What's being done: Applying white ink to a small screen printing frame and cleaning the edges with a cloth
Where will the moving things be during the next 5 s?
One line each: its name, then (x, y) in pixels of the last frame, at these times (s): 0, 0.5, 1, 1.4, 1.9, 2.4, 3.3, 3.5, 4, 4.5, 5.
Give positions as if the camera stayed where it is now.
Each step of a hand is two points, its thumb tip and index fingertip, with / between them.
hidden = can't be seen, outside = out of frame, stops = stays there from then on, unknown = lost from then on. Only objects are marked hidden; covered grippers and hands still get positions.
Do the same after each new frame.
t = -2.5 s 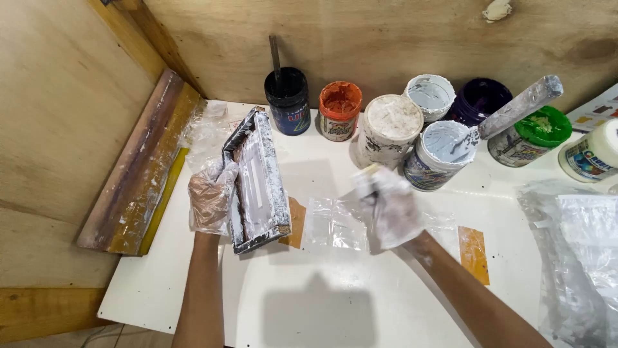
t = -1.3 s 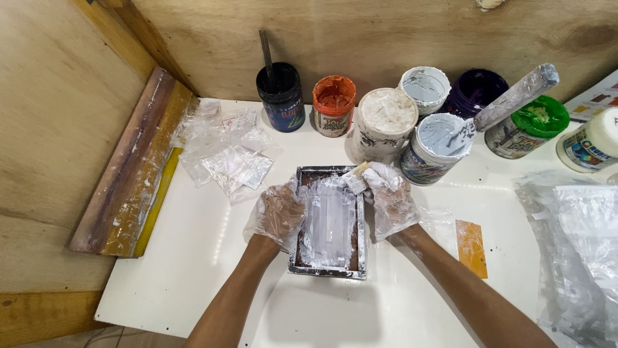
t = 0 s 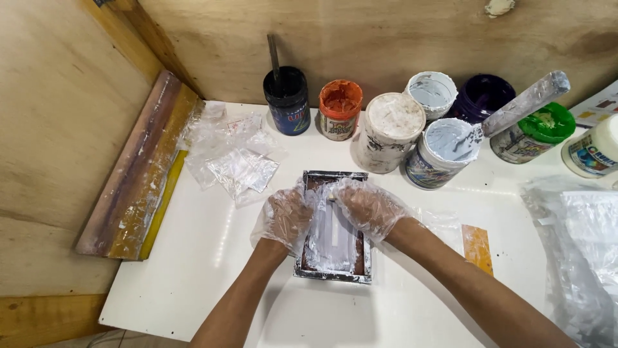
small screen printing frame: (334, 227) (334, 227) (333, 229) (335, 229) (334, 220) (277, 185) (279, 184) (279, 186) (353, 227) (373, 232) (370, 231)
small wooden squeegee: (331, 194) (336, 226) (342, 236) (379, 191) (384, 185) (382, 190) (369, 212) (365, 213) (421, 173) (408, 185) (395, 191)
left hand: (298, 202)/(289, 199) (277, 221)/(284, 198) (303, 202)/(297, 200) (317, 204)/(303, 197) (305, 201)/(313, 176) (255, 167)/(248, 168) (256, 167)/(252, 171) (265, 167)/(250, 169) (323, 210)/(319, 190) (344, 219)/(338, 197) (346, 208)/(326, 194)
right hand: (351, 202)/(343, 196) (356, 235)/(347, 232) (344, 240)/(334, 241) (383, 186)/(377, 190) (394, 194)/(394, 183) (387, 182)/(386, 191) (367, 214)/(360, 216) (374, 222)/(373, 203) (428, 171)/(423, 171) (423, 181)/(413, 179) (395, 196)/(397, 182)

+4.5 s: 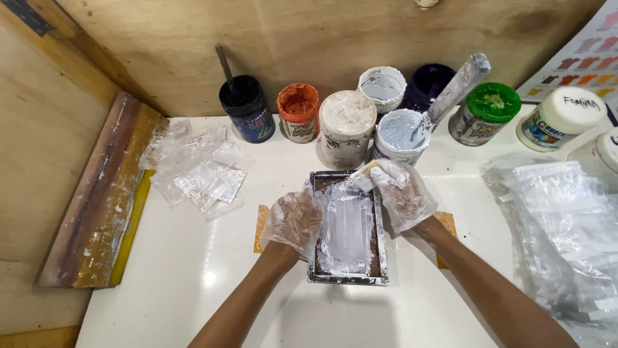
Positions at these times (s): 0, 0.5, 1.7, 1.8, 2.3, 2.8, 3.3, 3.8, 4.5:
small wooden squeegee: (362, 177) (354, 185) (338, 201) (339, 207) (346, 258) (388, 187) (392, 188) (392, 189) (393, 194)
left hand: (317, 219)/(309, 199) (321, 208)/(299, 197) (318, 211)/(313, 208) (317, 214)/(310, 209) (310, 196)/(306, 197) (312, 202)/(302, 195) (317, 204)/(305, 200) (316, 211)/(307, 212) (315, 220)/(310, 214)
right hand: (376, 172)/(368, 171) (354, 190)/(355, 176) (350, 201)/(348, 204) (352, 202)/(350, 207) (359, 252)/(358, 259) (390, 186)/(393, 189) (391, 180)/(390, 180) (396, 183)/(394, 183) (403, 190)/(400, 189)

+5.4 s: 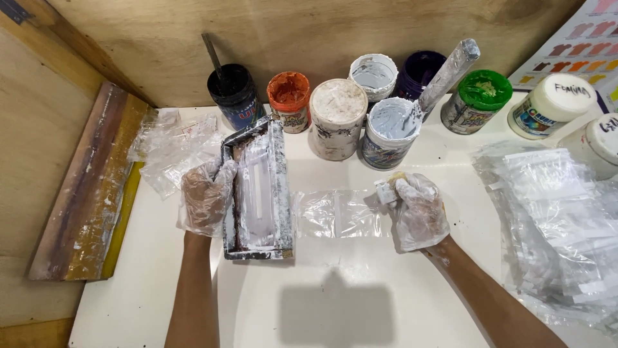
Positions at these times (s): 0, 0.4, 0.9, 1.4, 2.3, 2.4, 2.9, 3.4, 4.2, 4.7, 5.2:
small screen printing frame: (258, 190) (289, 222) (356, 237) (385, 233) (388, 220) (387, 218) (388, 218) (389, 216) (387, 214) (386, 218) (381, 216)
small wooden squeegee: (388, 189) (409, 179) (419, 176) (408, 178) (404, 170) (402, 167) (393, 171) (370, 184) (386, 242) (376, 198) (386, 249)
left hand: (236, 164)/(231, 165) (261, 182)/(263, 167) (328, 198)/(318, 209) (351, 225)/(345, 209) (357, 205)/(348, 198) (361, 203)/(350, 199) (363, 206)/(351, 201) (360, 192)/(348, 193) (359, 185)/(352, 190) (360, 204)/(348, 208) (352, 207)/(342, 182)
right hand: (392, 181)/(396, 191) (415, 168)/(409, 184) (424, 162)/(420, 171) (415, 175)/(413, 177) (406, 158)/(403, 159) (404, 156)/(401, 156) (400, 164)/(400, 163) (386, 190)/(379, 196) (386, 242)/(384, 249) (391, 201)/(389, 212) (404, 246)/(397, 250)

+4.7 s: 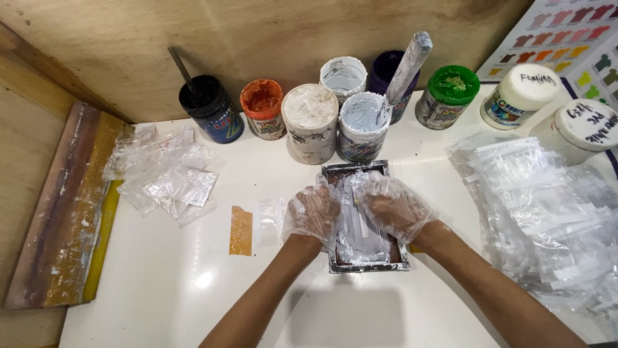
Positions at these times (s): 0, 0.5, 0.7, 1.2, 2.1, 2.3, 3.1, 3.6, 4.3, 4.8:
small screen printing frame: (365, 217) (360, 214) (363, 220) (367, 217) (366, 215) (373, 212) (432, 209) (345, 301) (340, 303) (340, 303)
small wooden squeegee: (357, 196) (370, 247) (377, 209) (372, 172) (373, 165) (381, 159) (427, 145) (298, 261) (283, 277) (283, 277)
clear plastic bag strip: (271, 220) (271, 220) (271, 220) (271, 220) (271, 220) (271, 220) (271, 220) (271, 220) (311, 220) (333, 212)
left hand: (341, 204)/(329, 209) (333, 208)/(322, 183) (336, 203)/(330, 198) (324, 189)/(316, 174) (310, 226)/(303, 173) (309, 225)/(300, 174) (302, 219)/(299, 171) (264, 175)/(272, 160) (300, 194)/(297, 189) (288, 202)/(287, 209)
right hand: (372, 198)/(371, 210) (388, 243)/(381, 247) (378, 214)/(370, 212) (376, 161)/(372, 166) (381, 174)/(392, 181) (388, 177)/(393, 179) (415, 165)/(413, 152) (309, 235)/(310, 248) (338, 219)/(335, 205) (334, 176)/(321, 167)

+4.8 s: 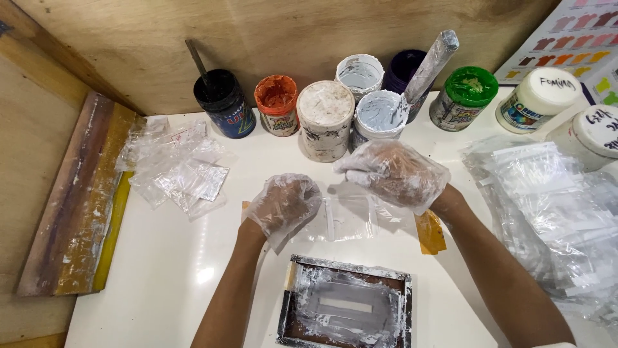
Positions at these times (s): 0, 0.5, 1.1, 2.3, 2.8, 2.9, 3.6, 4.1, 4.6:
clear plastic bag strip: (348, 213) (336, 200) (331, 198) (544, 182) (585, 183) (590, 193) (588, 205) (576, 205) (576, 221)
left hand: (301, 201)/(298, 207) (318, 184)/(318, 172) (304, 163)/(288, 121) (532, 202)/(520, 194) (543, 194)/(548, 195) (521, 196)/(536, 198) (605, 269)/(559, 256) (577, 296)/(544, 283) (550, 246)/(530, 247)
right hand: (350, 176)/(337, 166) (355, 275)/(331, 269) (350, 200)/(307, 195) (554, 95)/(539, 91) (609, 84)/(581, 76) (587, 125)/(570, 98) (597, 130)/(593, 109) (581, 110)/(591, 107) outside

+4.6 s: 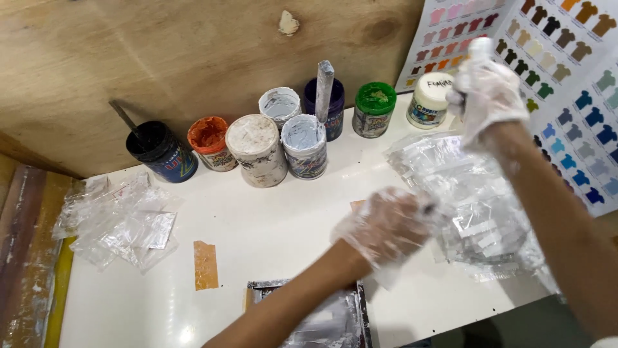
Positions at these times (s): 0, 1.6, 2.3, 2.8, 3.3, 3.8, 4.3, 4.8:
clear plastic bag: hidden hidden hidden hidden hidden (111, 229) (114, 221) (85, 204)
left hand: (439, 214)/(432, 219) (278, 177)/(279, 162) (215, 152)/(211, 147) (220, 191)/(223, 172) (31, 166)/(45, 198) (110, 256)/(107, 239) (112, 239)/(106, 241) (80, 181)/(77, 185)
right hand: (471, 57)/(463, 74) (211, 114)/(168, 79) (266, 124)/(237, 62) (260, 122)/(206, 119) (258, 92)/(271, 135) (239, 107)/(244, 128) (222, 128)/(221, 125) (204, 152)/(195, 130)

